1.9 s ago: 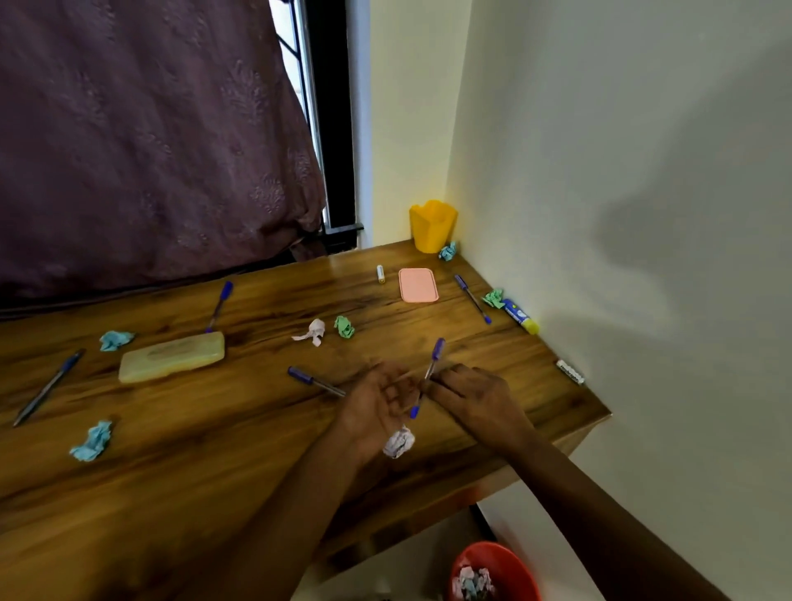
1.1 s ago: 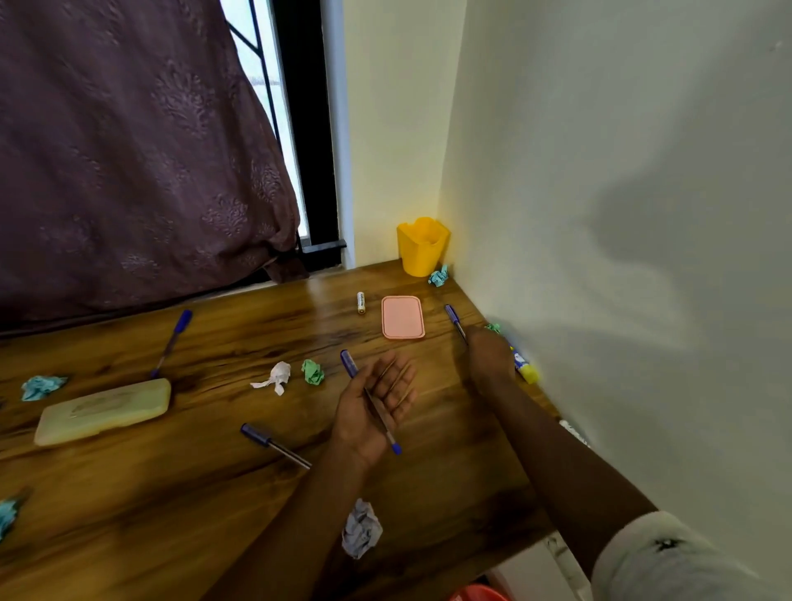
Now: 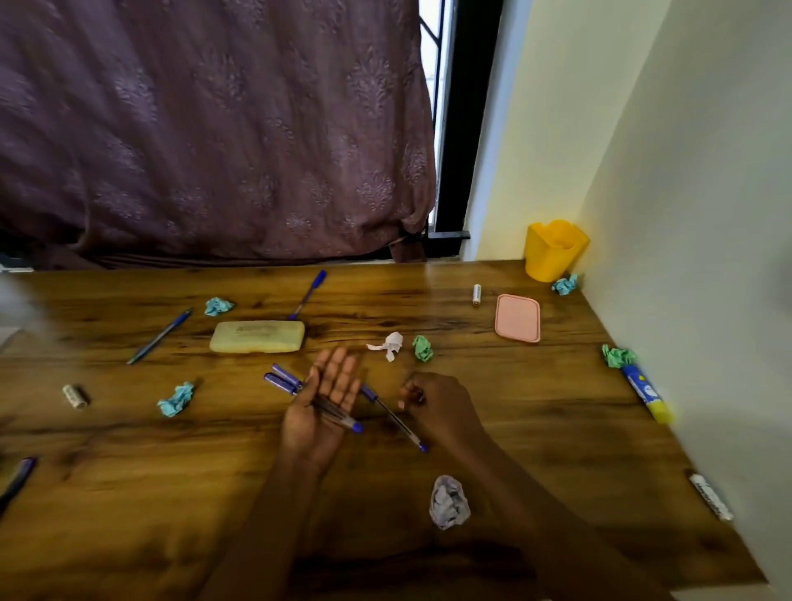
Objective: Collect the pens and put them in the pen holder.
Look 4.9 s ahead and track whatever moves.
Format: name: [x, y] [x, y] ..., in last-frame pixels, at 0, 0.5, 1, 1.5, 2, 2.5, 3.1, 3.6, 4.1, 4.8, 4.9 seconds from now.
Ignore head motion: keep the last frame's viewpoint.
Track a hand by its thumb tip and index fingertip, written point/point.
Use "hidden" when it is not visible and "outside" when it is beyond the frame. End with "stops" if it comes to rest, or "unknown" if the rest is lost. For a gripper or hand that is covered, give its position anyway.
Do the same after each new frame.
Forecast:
clear pen with blue cap: [313, 404] [254, 417] [213, 407] [203, 340] [245, 335] [214, 398] hidden hidden hidden hidden hidden
clear pen with blue cap: [317, 397] [262, 411] [221, 404] [210, 337] [251, 333] [223, 393] hidden hidden hidden hidden hidden
clear pen with blue cap: [394, 416] [303, 383] [212, 394] [208, 329] [250, 325] [218, 390] hidden hidden hidden hidden hidden
clear pen with bright blue cap: [308, 295] [308, 295] [308, 295] [309, 289] [305, 271] [247, 362] hidden hidden hidden hidden hidden
teal blue pen: [160, 337] [160, 337] [160, 337] [160, 337] [160, 337] [160, 337] [160, 337] [160, 337] [168, 338] outside outside
bunch of pens: hidden hidden hidden hidden hidden hidden [78, 509] outside [1, 443] outside outside
left hand: [317, 371]/[334, 349] [260, 383]/[289, 368] [222, 373]/[248, 355] [213, 312]/[227, 293] [251, 309]/[268, 293] [235, 360]/[259, 350] [94, 476]/[114, 450] outside/[11, 393] [8, 415]/[29, 391] outside outside
right hand: [399, 401]/[402, 396] [312, 394]/[309, 387] [232, 370]/[231, 368] [297, 293]/[319, 288] [302, 282]/[306, 284] [247, 385]/[255, 378] [119, 521]/[128, 509] [131, 367]/[134, 358] [161, 332]/[171, 328] outside [33, 400]/[34, 403]

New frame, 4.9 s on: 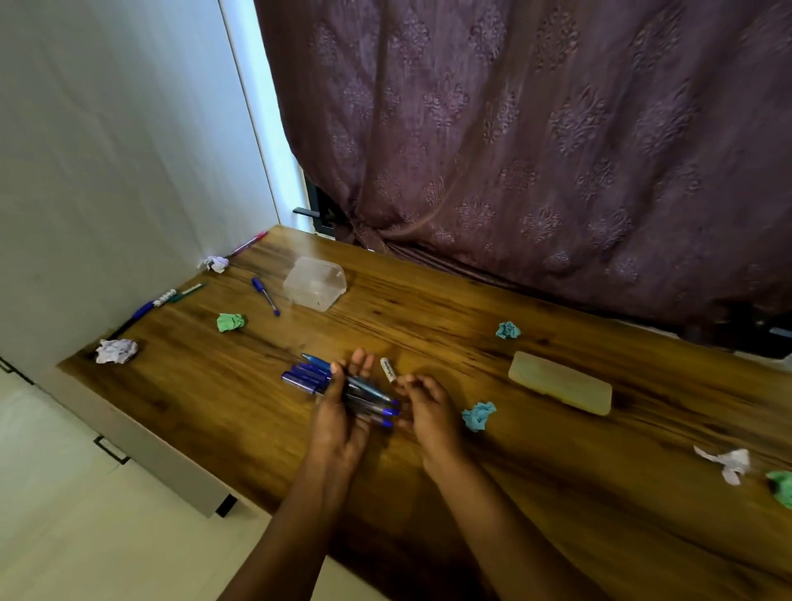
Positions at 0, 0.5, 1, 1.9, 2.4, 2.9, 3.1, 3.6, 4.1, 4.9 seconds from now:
teal blue pen: [349, 378] [333, 382] [302, 395] [235, 407] [159, 388] [149, 364] [143, 348] hidden hidden hidden
black pen with blue cap: hidden hidden hidden [373, 466] [211, 377] [182, 359] [171, 345] [163, 341] hidden hidden
clear pen with blue cap: [266, 296] [266, 296] [266, 296] [266, 296] [266, 296] [266, 296] [265, 293] [171, 307] [93, 365] [63, 374]
bunch of pens: [339, 392] [327, 394] [300, 404] [225, 417] [154, 400] [143, 369] [135, 352] [131, 345] [55, 368] [6, 383]
left hand: [342, 363]/[356, 354] [347, 370]/[355, 360] [281, 369]/[296, 377] [233, 374]/[246, 366] [155, 372]/[205, 359] [137, 343]/[145, 330] [132, 331]/[137, 319] [127, 315]/[146, 311] [63, 334]/[70, 337] [16, 360]/[23, 345]
right hand: [400, 375]/[394, 375] [367, 357]/[359, 377] [405, 400]/[384, 344] [353, 420]/[368, 417] [173, 370]/[182, 361] [229, 304]/[233, 300] [257, 298]/[259, 290] [177, 316]/[170, 304] [90, 349]/[90, 345] [103, 319]/[136, 317]

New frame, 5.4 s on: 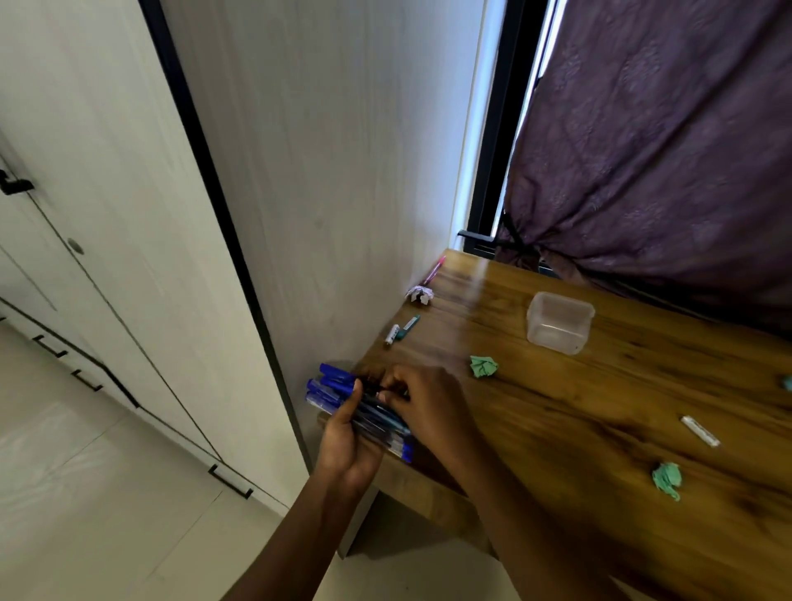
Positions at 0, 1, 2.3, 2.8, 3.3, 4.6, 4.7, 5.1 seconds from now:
pink pen: [432, 274] [432, 274] [446, 297] [481, 376] [724, 463] outside outside outside
bunch of pens: [361, 415] [405, 325] [416, 326] [456, 372] [677, 453] outside outside outside
left hand: [364, 386]/[375, 378] [412, 306]/[424, 312] [422, 308]/[447, 313] [469, 351]/[480, 361] [699, 429]/[710, 418] outside outside outside
right hand: [377, 389]/[378, 382] [483, 293]/[452, 294] [454, 313]/[456, 313] [514, 388]/[505, 388] [791, 469]/[774, 478] outside outside outside

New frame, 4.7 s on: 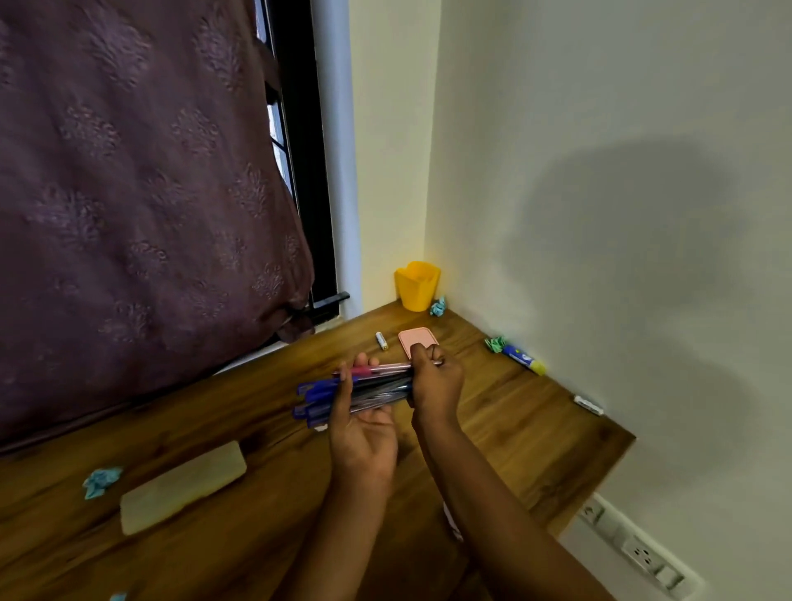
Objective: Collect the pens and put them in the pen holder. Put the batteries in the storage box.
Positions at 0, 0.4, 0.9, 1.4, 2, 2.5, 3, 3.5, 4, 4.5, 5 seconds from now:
pink pen: [386, 368] [394, 326] [408, 296] hidden hidden hidden hidden hidden hidden hidden hidden
bunch of pens: [356, 392] [371, 347] [397, 311] [403, 290] [410, 245] [413, 262] stops
left hand: [363, 375]/[357, 357] [321, 329]/[336, 322] [358, 306]/[367, 297] [380, 260]/[384, 265] [409, 207]/[405, 216] [410, 219]/[408, 224] [405, 285]/[401, 277] [432, 284]/[405, 274] [434, 279]/[407, 271] [430, 294]/[398, 283] [432, 393]/[418, 373]
right hand: [411, 349]/[416, 366] [407, 319]/[407, 329] [423, 281]/[419, 289] [421, 284]/[423, 289] [413, 257]/[409, 265] [414, 250]/[414, 261] [456, 287]/[448, 288] [448, 299]/[445, 284] [441, 297]/[439, 282] [452, 293]/[445, 285] [445, 357]/[435, 343]

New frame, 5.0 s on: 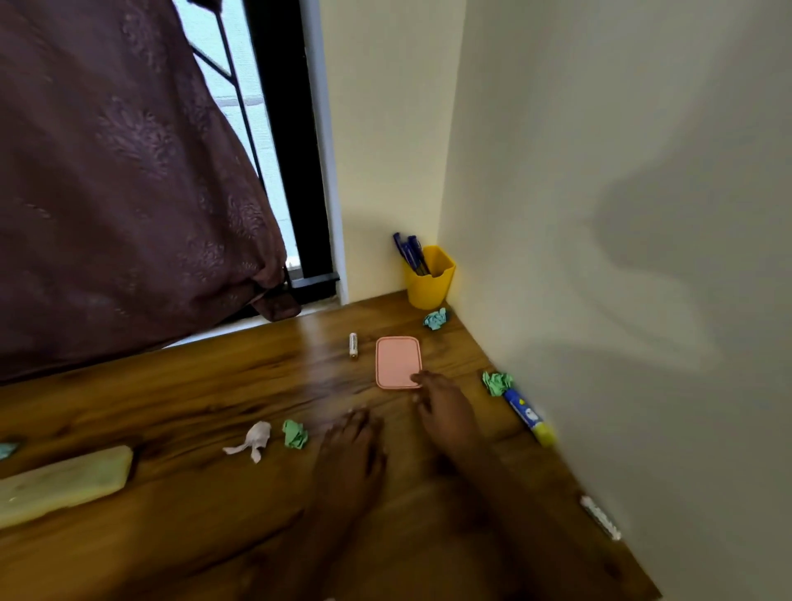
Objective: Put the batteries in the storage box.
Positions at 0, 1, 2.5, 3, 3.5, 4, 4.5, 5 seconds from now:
pink box lid: [398, 362] [430, 408] [430, 408] [430, 408] [430, 408] [430, 408] [430, 408] hidden
white AA battery: [601, 518] hidden [262, 477] [212, 518] outside [119, 596] outside outside
white AA battery: [353, 344] [353, 344] [339, 357] [300, 375] [258, 395] [211, 417] [91, 600] outside
small white crumpled paper: [254, 440] [254, 440] [254, 440] [222, 425] [182, 394] stops
left hand: [384, 438]/[379, 404] [403, 479]/[396, 456] [246, 444]/[263, 412] [191, 482]/[203, 446] outside/[57, 541] [68, 555]/[102, 505] [29, 588]/[96, 509] outside
right hand: [417, 391]/[412, 368] [578, 540]/[576, 503] [344, 354]/[343, 340] [277, 412]/[265, 391] [213, 425]/[178, 409] [213, 423]/[205, 413] outside/[94, 580] outside

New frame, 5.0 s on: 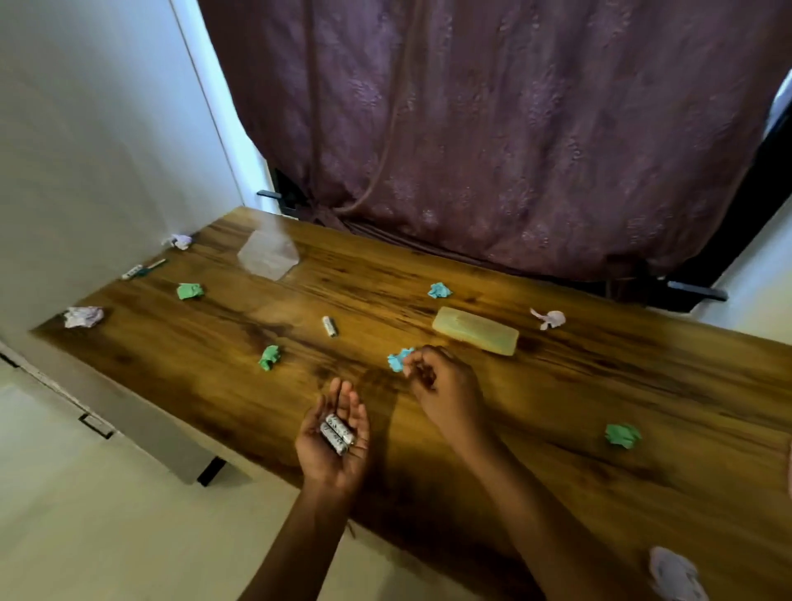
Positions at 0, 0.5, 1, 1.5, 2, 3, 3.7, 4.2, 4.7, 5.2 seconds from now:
white AA battery: [333, 439] [209, 414] [176, 407] [116, 390] [32, 327] [43, 293] [109, 272] [150, 258] [157, 251] [195, 267]
white AA battery: [340, 430] [216, 407] [183, 400] [123, 381] [39, 321] [48, 287] [113, 266] [152, 252] [158, 245] [195, 260]
white AA battery: [329, 326] [328, 326] [219, 365] [134, 369] [46, 313] [61, 283] [126, 265] [165, 254] [174, 248] [213, 264]
white AA battery: [131, 271] [131, 271] [131, 271] [131, 271] [131, 271] [112, 243] [129, 256] [170, 245] [179, 241] [220, 256]
clear plastic storage box: [269, 254] [269, 254] [269, 254] [269, 254] [269, 254] [269, 254] [269, 254] [267, 255] [290, 264] [289, 283]
left hand: [329, 414]/[342, 381] [196, 374]/[250, 356] [157, 364]/[220, 347] [97, 349]/[145, 336] [11, 288]/[45, 286] [36, 265]/[72, 256] [111, 245]/[136, 238] [155, 226]/[184, 232] [157, 224]/[200, 228] [196, 234]/[246, 244]
right hand: [406, 369]/[404, 362] [328, 330]/[339, 322] [214, 377]/[228, 374] [133, 359]/[150, 358] [112, 284]/[122, 273] [101, 248]/[115, 232] [142, 221]/[143, 200] [265, 252]/[282, 246] [292, 280]/[293, 274] [289, 297]/[302, 288]

